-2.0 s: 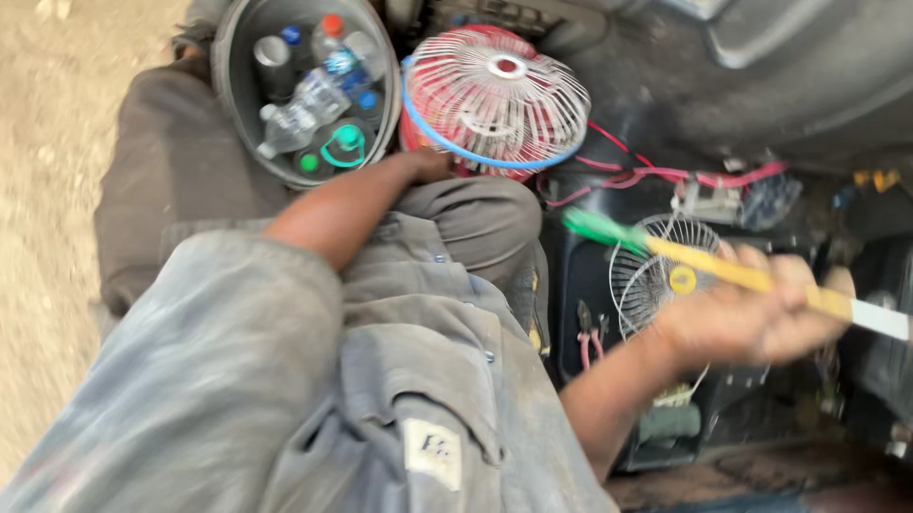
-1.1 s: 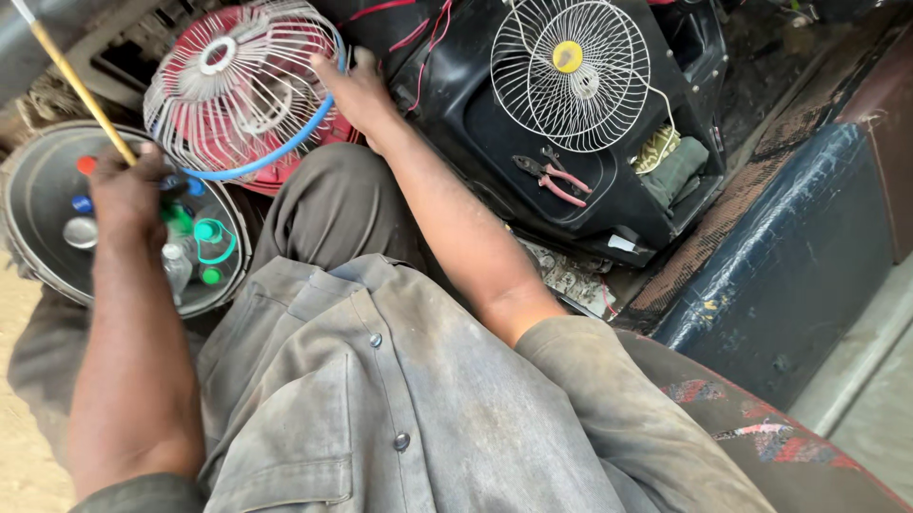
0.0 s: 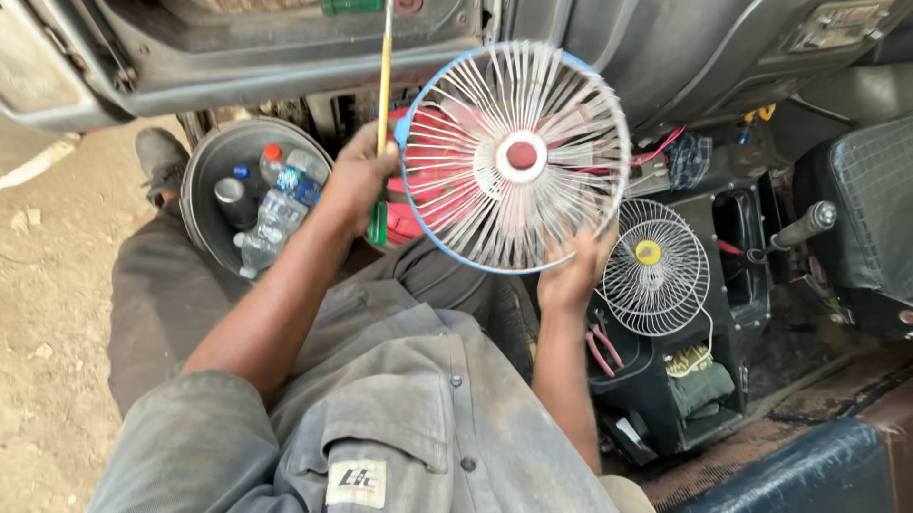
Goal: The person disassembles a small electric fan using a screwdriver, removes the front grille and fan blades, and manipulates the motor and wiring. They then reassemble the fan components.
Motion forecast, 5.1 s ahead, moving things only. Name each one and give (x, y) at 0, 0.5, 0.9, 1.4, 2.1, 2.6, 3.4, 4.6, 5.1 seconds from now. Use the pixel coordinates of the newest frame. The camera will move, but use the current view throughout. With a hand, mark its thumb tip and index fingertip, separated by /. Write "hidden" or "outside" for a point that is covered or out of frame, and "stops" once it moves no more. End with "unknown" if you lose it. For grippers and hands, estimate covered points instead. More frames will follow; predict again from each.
long yellow screwdriver with green handle: (384, 107) (348, 73) (386, 54) (373, 60) (415, 60) (391, 81) (432, 161) (426, 167) (409, 164)
white wire fan with red blades: (514, 157) (449, 209) (453, 214) (480, 161) (445, 194) (475, 203) (473, 180) (460, 169) (457, 171)
blue plastic fan rim ring: (442, 249) (354, 289) (366, 283) (429, 218) (494, 231) (506, 252) (482, 193) (453, 162) (450, 163)
left hand: (399, 147)/(405, 124) (366, 103)/(371, 97) (397, 107)/(399, 104) (375, 111)/(379, 110) (421, 104)/(429, 106) (386, 126)/(383, 123) (328, 243)/(350, 189) (314, 223)/(338, 179) (309, 214)/(281, 186)
right hand: (580, 232)/(601, 203) (529, 330)/(510, 296) (571, 189)/(552, 176) (573, 163)/(548, 155) (497, 299)/(502, 280) (592, 168)/(565, 133) (587, 147)/(567, 111) (545, 132)/(535, 116) (539, 136)/(525, 116)

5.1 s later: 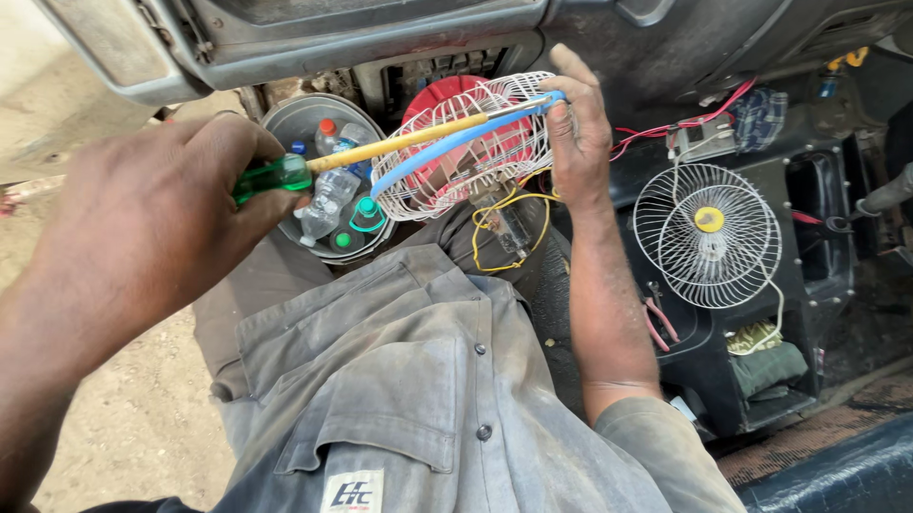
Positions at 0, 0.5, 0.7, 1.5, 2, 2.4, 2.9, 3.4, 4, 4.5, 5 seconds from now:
long yellow screwdriver with green handle: (397, 144) (398, 149) (400, 141) (387, 150) (380, 146) (368, 167) (361, 173) (360, 173) (332, 132) (343, 153) (342, 151)
white wire fan with red blades: (464, 150) (463, 146) (464, 147) (464, 151) (462, 151) (459, 154) (452, 157) (452, 156) (444, 158) (446, 160) (441, 148)
blue plastic fan rim ring: (456, 141) (452, 137) (454, 138) (446, 142) (449, 140) (445, 147) (438, 148) (433, 150) (431, 146) (430, 147) (431, 139)
left hand: (289, 202)/(257, 173) (300, 222)/(262, 176) (291, 191)/(254, 161) (260, 216)/(228, 186) (276, 210)/(221, 176) (266, 213)/(233, 232) (262, 241)/(225, 246) (264, 263)/(215, 225) (221, 193)/(158, 155) (224, 223)/(173, 179) (238, 207)/(173, 196)
right hand: (554, 106)/(540, 84) (551, 101)/(542, 80) (552, 101)/(544, 80) (527, 113)/(525, 95) (517, 117)/(517, 95) (512, 116)/(517, 97) (503, 119)/(505, 96) (506, 117)/(506, 93) (500, 119)/(502, 93) (498, 123)/(500, 95) (498, 114)/(506, 81)

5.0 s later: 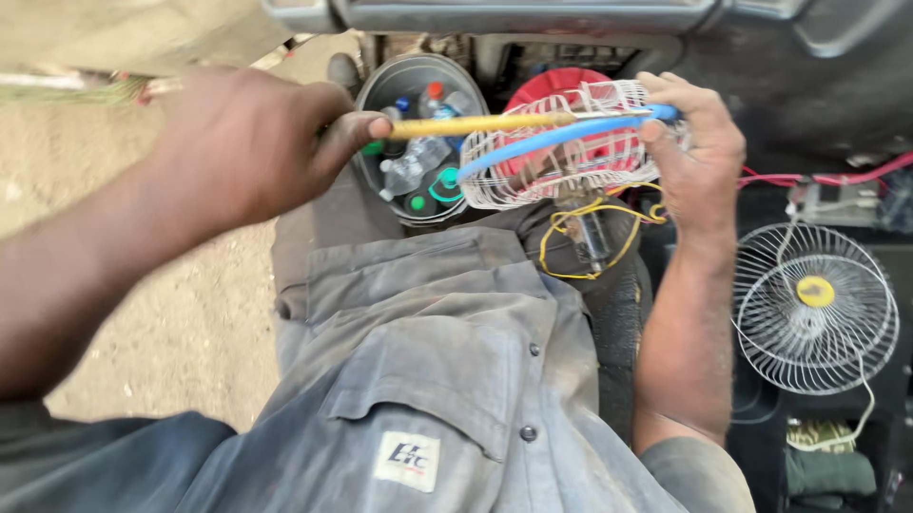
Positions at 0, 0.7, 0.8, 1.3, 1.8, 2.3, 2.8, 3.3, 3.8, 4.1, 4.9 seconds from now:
long yellow screwdriver with green handle: (478, 124) (477, 118) (472, 126) (450, 112) (456, 130) (447, 159) (444, 158) (442, 136) (436, 137) (431, 189) (431, 184)
white wire fan with red blades: (564, 147) (562, 156) (563, 156) (546, 154) (544, 148) (539, 158) (542, 153) (556, 157) (559, 162) (555, 168) (549, 169)
blue plastic fan rim ring: (556, 135) (548, 144) (550, 142) (534, 126) (525, 131) (528, 146) (526, 143) (539, 138) (541, 154) (550, 155) (536, 163)
left hand: (371, 151)/(321, 126) (372, 166)/(317, 110) (352, 152)/(309, 108) (328, 131)/(289, 116) (340, 173)/(301, 143) (350, 206)/(309, 183) (355, 225)/(306, 163) (334, 196)/(286, 156) (332, 199)/(278, 153) (328, 247)/(305, 210) (322, 250)/(294, 222)
right hand: (637, 127)/(654, 96) (635, 136)/(649, 103) (630, 136)/(645, 102) (609, 124)/(629, 88) (616, 123)/(634, 88) (607, 131)/(625, 96) (613, 133)/(632, 96) (609, 133)/(629, 97) (600, 149)/(618, 117) (597, 151)/(616, 118) (595, 154)/(612, 124)

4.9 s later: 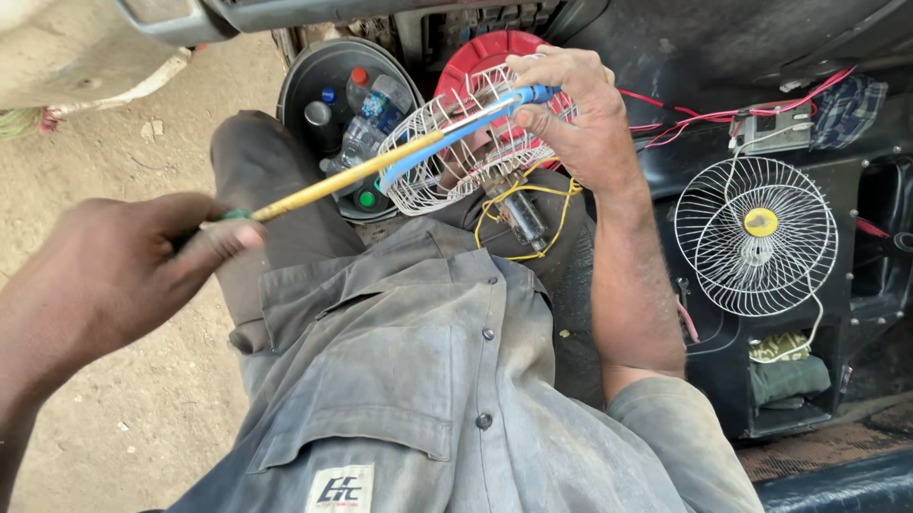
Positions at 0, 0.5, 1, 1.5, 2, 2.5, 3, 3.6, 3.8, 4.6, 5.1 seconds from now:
long yellow screwdriver with green handle: (349, 177) (349, 172) (355, 171) (346, 160) (337, 156) (295, 164) (309, 171) (331, 191) (323, 160) (325, 157) (321, 164)
left hand: (241, 269)/(206, 244) (243, 243)/(209, 223) (258, 261)/(209, 223) (253, 237)/(201, 205) (243, 225)/(183, 204) (272, 251)/(240, 210) (215, 238)/(200, 206) (234, 271)/(204, 248) (225, 240)/(180, 215) (226, 225)/(177, 189) (216, 231)/(181, 212)
right hand: (506, 120)/(518, 85) (521, 106)/(519, 84) (521, 108)/(522, 83) (526, 108)/(534, 71) (551, 94)/(544, 79) (500, 118)/(508, 90) (503, 121)/(514, 91) (503, 127)/(515, 93) (504, 130)/(516, 96) (501, 131)/(514, 97) (494, 130)/(507, 97)

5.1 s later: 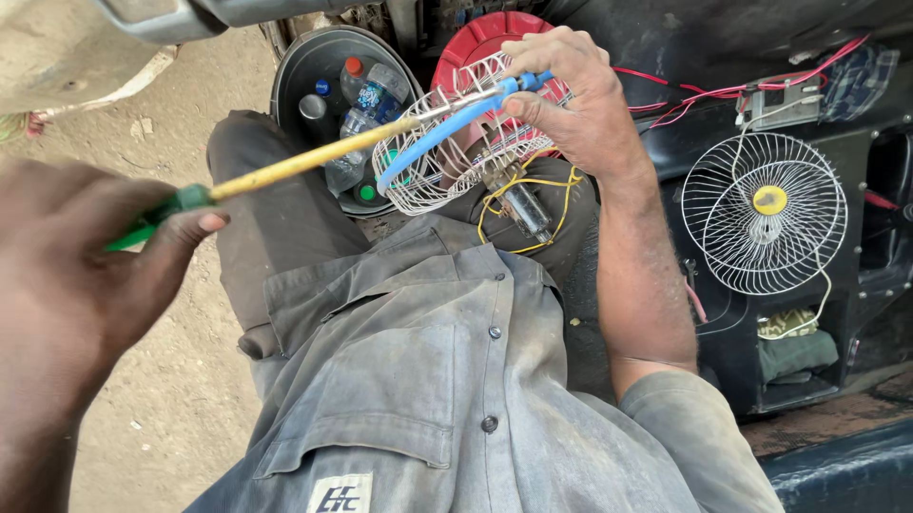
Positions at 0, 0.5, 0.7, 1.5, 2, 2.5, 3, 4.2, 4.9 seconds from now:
long yellow screwdriver with green handle: (317, 157) (320, 170) (335, 183) (339, 182) (336, 190) (333, 178) (325, 161) (312, 184) (414, 23)
blue plastic fan rim ring: (442, 131) (435, 134) (439, 129) (443, 134) (446, 131) (445, 127) (447, 128) (439, 128) (459, 108)
left hand: (212, 234)/(175, 215) (222, 255)/(186, 233) (249, 275)/(198, 248) (249, 270)/(209, 235) (246, 281)/(200, 244) (250, 271)/(195, 242) (234, 239)/(167, 218) (218, 258)/(197, 247) (413, 163)/(389, 111)

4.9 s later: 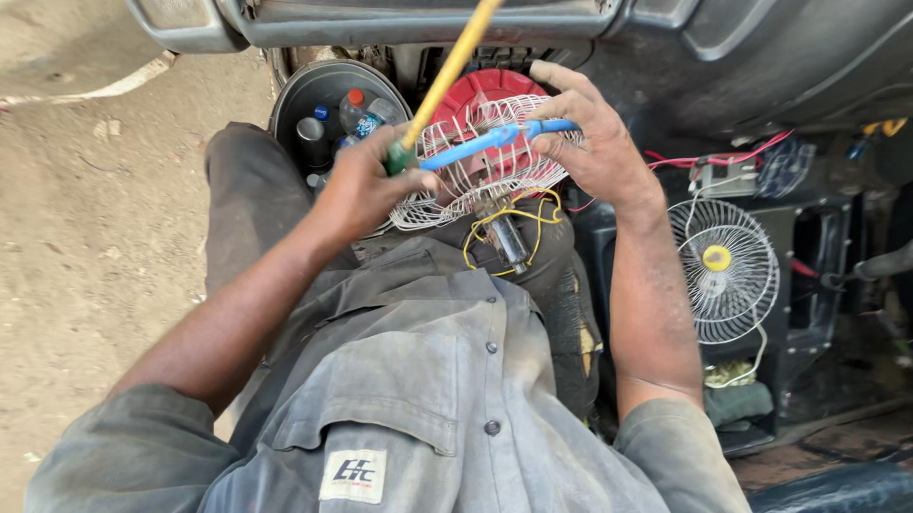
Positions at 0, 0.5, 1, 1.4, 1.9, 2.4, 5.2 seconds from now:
long yellow screwdriver with green handle: (451, 68) (429, 71) (452, 80) (482, 82) (675, 158) (603, 112) outside
white wire fan with red blades: (482, 164) (472, 175) (468, 175) (479, 172) (563, 189) (556, 209) (566, 217)
blue plastic fan rim ring: (482, 143) (468, 138) (466, 139) (494, 132) (607, 199) (605, 197) hidden
left hand: (432, 185)/(415, 138) (426, 181)/(413, 143) (422, 175)/(419, 142) (450, 168)/(447, 136) (521, 229)/(523, 202) (499, 184)/(495, 155) outside
right hand: (534, 148)/(536, 119) (526, 101)/(521, 103) (523, 124)/(541, 94) (504, 202)/(546, 174) (619, 248)/(640, 222) (598, 277)/(615, 257) (650, 255)/(651, 219)

